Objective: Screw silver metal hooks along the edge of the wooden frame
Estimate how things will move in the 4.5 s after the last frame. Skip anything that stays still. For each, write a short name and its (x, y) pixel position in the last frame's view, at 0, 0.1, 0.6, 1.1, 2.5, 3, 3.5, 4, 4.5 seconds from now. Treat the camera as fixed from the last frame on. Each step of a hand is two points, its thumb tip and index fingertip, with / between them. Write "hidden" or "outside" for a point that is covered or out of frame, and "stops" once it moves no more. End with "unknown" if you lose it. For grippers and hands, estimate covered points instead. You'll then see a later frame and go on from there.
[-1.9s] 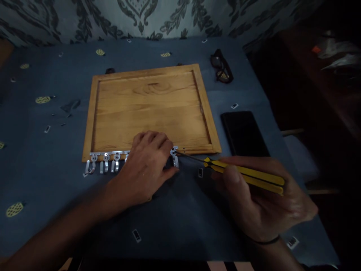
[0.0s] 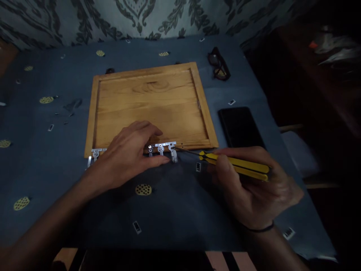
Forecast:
yellow and black screwdriver: (226, 162) (226, 162) (225, 162) (221, 158) (218, 162) (217, 158) (220, 158) (223, 159) (223, 160)
small metal screw: hidden hidden hidden hidden hidden (68, 123) (168, 139) (170, 141) (171, 141)
left hand: (169, 155)/(160, 141) (165, 155)/(157, 142) (166, 163)/(162, 144) (93, 163)/(95, 157) (65, 125)/(70, 124) (68, 125)/(69, 125) (170, 141)/(165, 141) stops

